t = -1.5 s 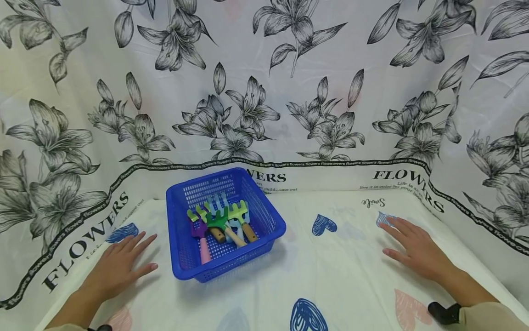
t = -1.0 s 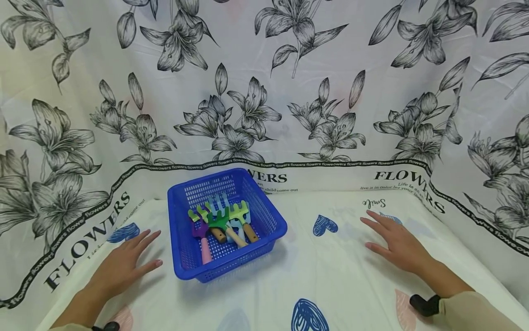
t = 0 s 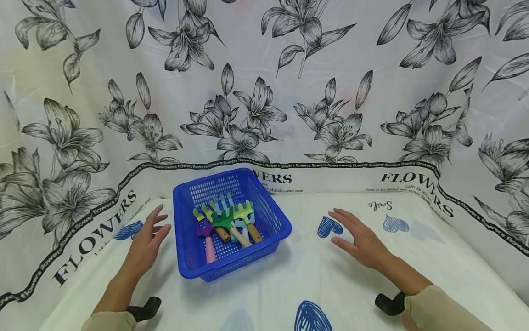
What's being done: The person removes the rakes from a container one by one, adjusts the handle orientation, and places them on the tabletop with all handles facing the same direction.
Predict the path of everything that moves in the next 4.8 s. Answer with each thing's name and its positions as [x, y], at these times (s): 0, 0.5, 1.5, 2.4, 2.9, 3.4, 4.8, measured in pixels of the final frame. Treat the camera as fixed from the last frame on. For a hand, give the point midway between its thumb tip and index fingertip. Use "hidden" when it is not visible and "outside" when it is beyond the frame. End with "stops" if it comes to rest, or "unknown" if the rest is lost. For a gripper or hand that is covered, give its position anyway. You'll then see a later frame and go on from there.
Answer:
lime green rake with brown wooden handle: [249, 222] [249, 222] [249, 222] [249, 222] [249, 222] [245, 211] [238, 211]
left hand: [158, 215] [168, 215] [173, 218] stops
right hand: [325, 228] [302, 220] [252, 209] [233, 212] [232, 231] [231, 231] [241, 209]

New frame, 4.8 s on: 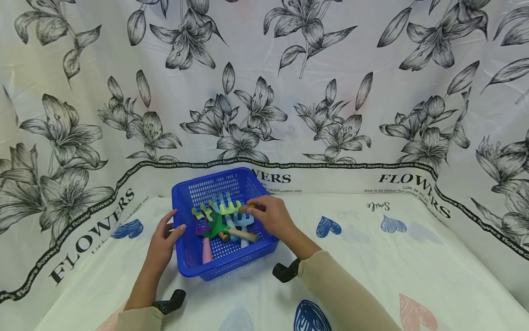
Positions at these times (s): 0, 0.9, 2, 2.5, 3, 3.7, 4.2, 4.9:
lime green rake with brown wooden handle: [241, 210] [257, 181] [291, 192] [299, 203] [299, 207] [295, 210] stops
right hand: [241, 208] [260, 192] [294, 200] [302, 208] [303, 215] [301, 223] [301, 223] [295, 211]

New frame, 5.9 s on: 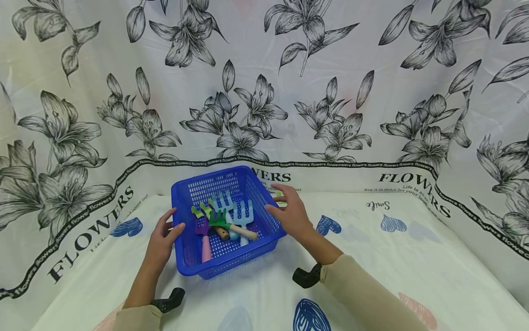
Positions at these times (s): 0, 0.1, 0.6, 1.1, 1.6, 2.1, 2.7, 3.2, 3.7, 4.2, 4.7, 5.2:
dark green rake with pale wooden handle: [231, 227] [231, 227] [231, 227] [231, 227] [231, 227] [231, 227] [231, 227] [230, 222] [232, 223] [236, 213] [246, 195] [271, 189]
right hand: [263, 195] [259, 195] [246, 197] [237, 208] [230, 228] [229, 237] [231, 237] [235, 221] [242, 213] [247, 205] [261, 194] [287, 191]

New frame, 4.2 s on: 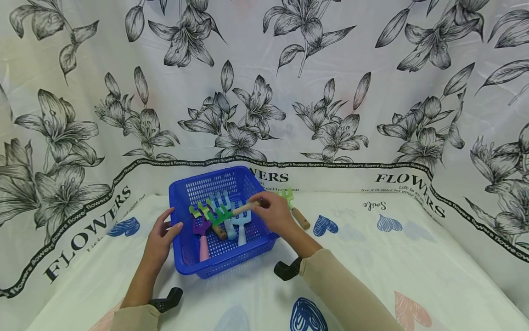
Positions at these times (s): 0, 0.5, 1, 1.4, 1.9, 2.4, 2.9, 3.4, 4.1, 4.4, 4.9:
dark green rake with pale wooden handle: [234, 212] [244, 194] [269, 188] [289, 191] [302, 197] [311, 205] [309, 207] [307, 208] [302, 207] stops
right hand: [245, 205] [259, 194] [285, 190] [303, 195] [314, 200] [319, 207] [317, 215] [315, 220] [313, 214] [304, 207] [286, 195]

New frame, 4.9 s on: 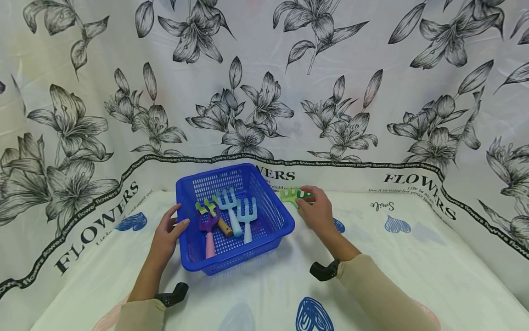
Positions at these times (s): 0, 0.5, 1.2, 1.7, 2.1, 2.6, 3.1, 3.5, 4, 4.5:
light blue plastic rake: [247, 222] [247, 222] [247, 222] [247, 222] [247, 222] [247, 222] [247, 222] [248, 213] [250, 217] [251, 210]
right hand: [293, 194] [265, 190] [240, 197] [232, 212] [230, 227] [230, 236] [232, 234] [233, 234] [233, 224] [235, 214]

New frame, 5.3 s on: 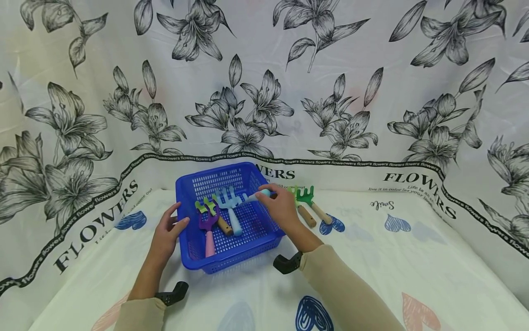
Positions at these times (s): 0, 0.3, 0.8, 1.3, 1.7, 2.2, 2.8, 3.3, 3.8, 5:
light blue plastic rake: [252, 198] [256, 191] [278, 183] [299, 183] [318, 191] [336, 199] [341, 205] [340, 210] [339, 211] [333, 208]
right hand: [252, 192] [264, 186] [293, 179] [316, 185] [334, 193] [351, 202] [358, 209] [356, 224] [352, 228] [329, 207]

